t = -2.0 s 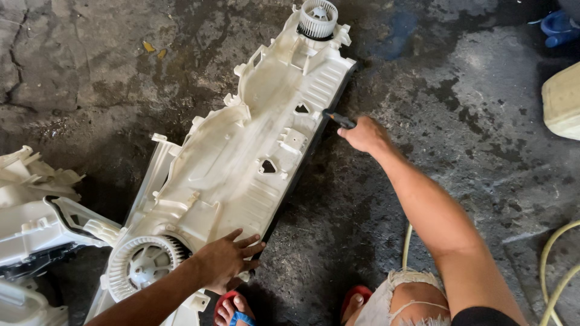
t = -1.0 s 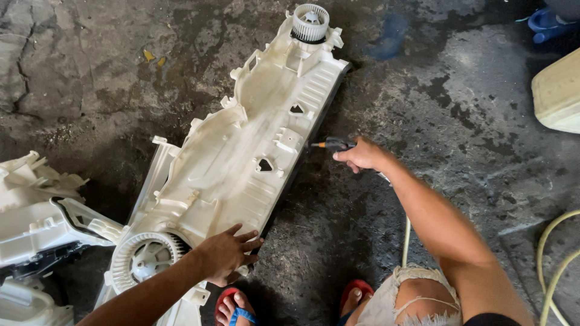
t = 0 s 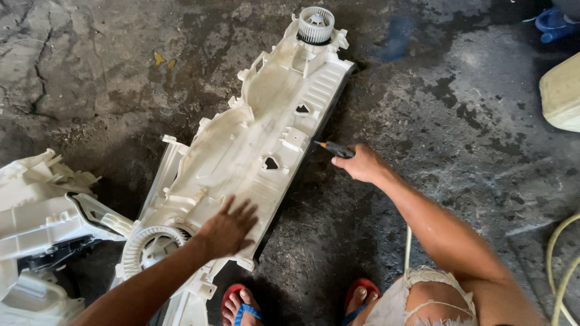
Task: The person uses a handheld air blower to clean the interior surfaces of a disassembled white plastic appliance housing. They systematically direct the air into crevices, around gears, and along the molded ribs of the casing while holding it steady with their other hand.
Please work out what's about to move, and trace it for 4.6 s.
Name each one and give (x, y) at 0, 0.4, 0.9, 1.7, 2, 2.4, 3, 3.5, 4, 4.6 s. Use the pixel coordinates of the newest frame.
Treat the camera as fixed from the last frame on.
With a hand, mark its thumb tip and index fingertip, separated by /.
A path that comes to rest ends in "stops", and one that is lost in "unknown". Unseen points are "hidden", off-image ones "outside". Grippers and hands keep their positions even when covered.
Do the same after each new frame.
black air blow gun with orange tip and hose: (340, 150) (325, 164) (310, 188) (310, 210) (290, 211) (283, 194) (271, 167) (259, 164) (241, 162) (249, 157)
left hand: (256, 245)/(257, 218) (234, 224)/(237, 197) (235, 225)/(236, 202) (232, 220)/(234, 187) (232, 219)/(227, 182) (235, 207)/(222, 180) (214, 166)/(210, 156) (213, 170)/(208, 156) (206, 160)/(194, 137) (207, 163)/(194, 138)
right hand: (335, 163)/(345, 167) (320, 176)/(331, 179) (312, 203)/(325, 201) (315, 224)/(328, 222) (292, 225)/(308, 223) (285, 205)/(299, 197) (284, 177)/(289, 169) (261, 176)/(275, 171) (243, 175)/(257, 166) (250, 169)/(263, 163)

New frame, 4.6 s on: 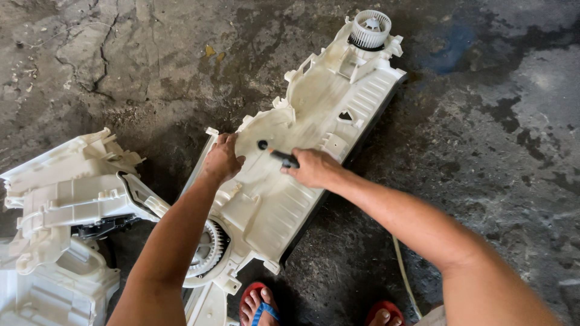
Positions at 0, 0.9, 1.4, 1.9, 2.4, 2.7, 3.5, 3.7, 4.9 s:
black air blow gun with orange tip and hose: (286, 159) (300, 159) (328, 132) (340, 115) (361, 109) (369, 109) (379, 114) (372, 109) (329, 142)
left hand: (244, 159)/(234, 133) (245, 164)/(236, 128) (248, 164)/(235, 128) (248, 164)/(234, 129) (248, 165)/(234, 129) (248, 165)/(234, 130) (248, 165)/(234, 130) (249, 165)/(234, 129) (270, 159)/(267, 131)
right hand: (286, 171)/(299, 167) (304, 168)/(315, 165) (325, 141)/(338, 144) (335, 126)/(347, 128) (355, 118)/(369, 118) (364, 118)/(375, 122) (373, 118)/(380, 130) (363, 116)/(373, 126) (328, 159)/(339, 161)

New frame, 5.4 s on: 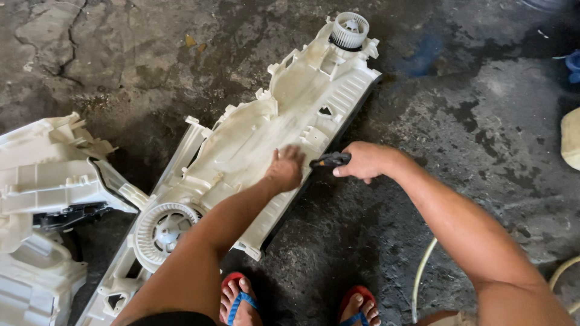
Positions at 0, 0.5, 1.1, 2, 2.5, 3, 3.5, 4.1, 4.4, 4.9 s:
long white plastic housing with two blower wheels: (265, 149) (265, 149) (265, 148) (275, 205) (268, 221) stops
black air blow gun with orange tip and hose: (336, 159) (363, 130) (330, 155) (421, 172) (422, 181) (413, 161) (435, 157) (427, 155) (413, 155) (389, 160)
left hand: (303, 170)/(307, 149) (315, 167)/(306, 152) (305, 194)/(298, 160) (256, 280)/(268, 229) (241, 301)/(271, 238) (253, 322)/(271, 251) (250, 303)/(273, 248) (248, 320)/(271, 249) stops
right hand: (335, 174)/(350, 173) (356, 143)/(368, 147) (329, 172)/(340, 173) (417, 188)/(445, 197) (421, 195)/(443, 201) (409, 168)/(431, 173) (434, 172)/(450, 175) (422, 164)/(441, 171) (406, 164)/(430, 173) (386, 173)/(406, 180)

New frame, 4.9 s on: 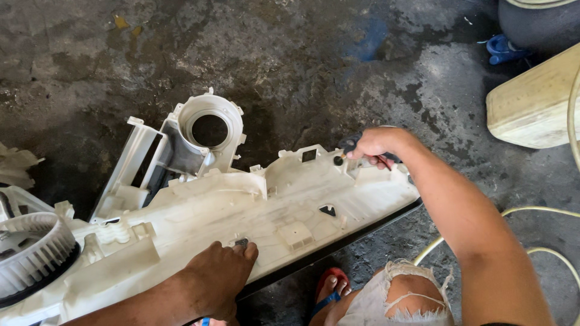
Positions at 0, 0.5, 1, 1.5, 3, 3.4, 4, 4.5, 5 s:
black air blow gun with orange tip and hose: (351, 144) (339, 143) (311, 156) (335, 155) (444, 147) (450, 150) (447, 153) (460, 172) (428, 169)
left hand: (230, 322)/(244, 250) outside/(244, 248) outside/(244, 245) outside/(243, 248) (227, 287)/(241, 246) (223, 277)/(241, 246) (225, 274)/(241, 245) (225, 279)/(241, 247) (231, 310)/(240, 246)
right hand: (349, 157)/(368, 162) (338, 155)/(358, 161) (308, 172)/(328, 177) (337, 168)/(360, 169) (431, 159)/(457, 166) (438, 163)/(462, 170) (435, 166)/(458, 174) (454, 190)/(479, 194) (423, 187)/(435, 195)

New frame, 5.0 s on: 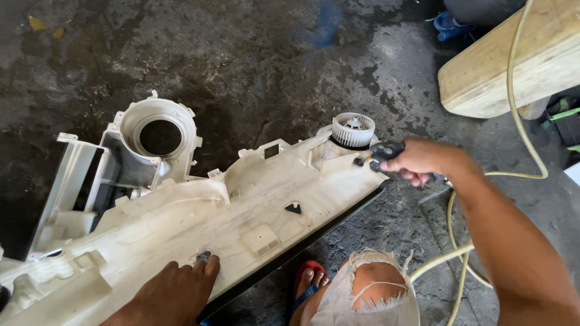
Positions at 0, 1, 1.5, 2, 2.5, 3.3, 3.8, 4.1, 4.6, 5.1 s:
long white plastic housing with two blower wheels: (199, 234) (200, 234) (201, 235) (201, 235) (194, 237) (202, 237) (198, 221) (188, 167) (177, 155) (183, 157)
black air blow gun with orange tip and hose: (387, 152) (354, 139) (345, 138) (330, 138) (288, 184) (417, 142) (409, 144) (455, 139) (342, 163) (330, 164)
left hand: (203, 325)/(207, 256) (198, 304)/(208, 257) (196, 299)/(207, 259) (201, 323)/(212, 260) (237, 284)/(218, 267) (335, 206)/(316, 190) (271, 233)/(284, 196) (226, 131)/(247, 106) (219, 101)/(233, 81) (245, 110)/(242, 91)
right hand: (384, 171)/(396, 177) (356, 152)/(371, 156) (347, 150)/(362, 153) (326, 154)/(339, 158) (284, 203)/(294, 199) (400, 156)/(420, 172) (395, 161)/(405, 169) (436, 155)/(449, 170) (329, 174)/(338, 179) (314, 172)/(323, 181)

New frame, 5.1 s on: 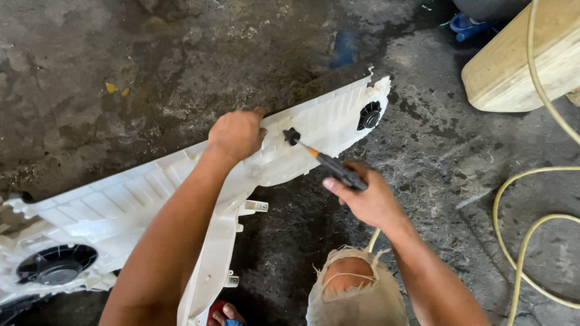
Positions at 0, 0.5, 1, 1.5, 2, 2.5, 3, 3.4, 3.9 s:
black air blow gun with orange tip and hose: (343, 171) (401, 135) (413, 130) (420, 129) (411, 128) (421, 133) (397, 154) (390, 157) (403, 154)
left hand: (263, 132)/(261, 117) (269, 136)/(263, 127) (264, 137)/(257, 129) (261, 136)/(254, 126) (257, 138)/(247, 130) stops
right hand: (328, 180)/(339, 188) (387, 141)/(391, 153) (397, 136)/(399, 147) (402, 133)/(405, 142) (398, 132)/(401, 144) (409, 132)/(407, 146) (387, 152)/(387, 167) (378, 157)/(380, 171) (393, 153)/(391, 166)

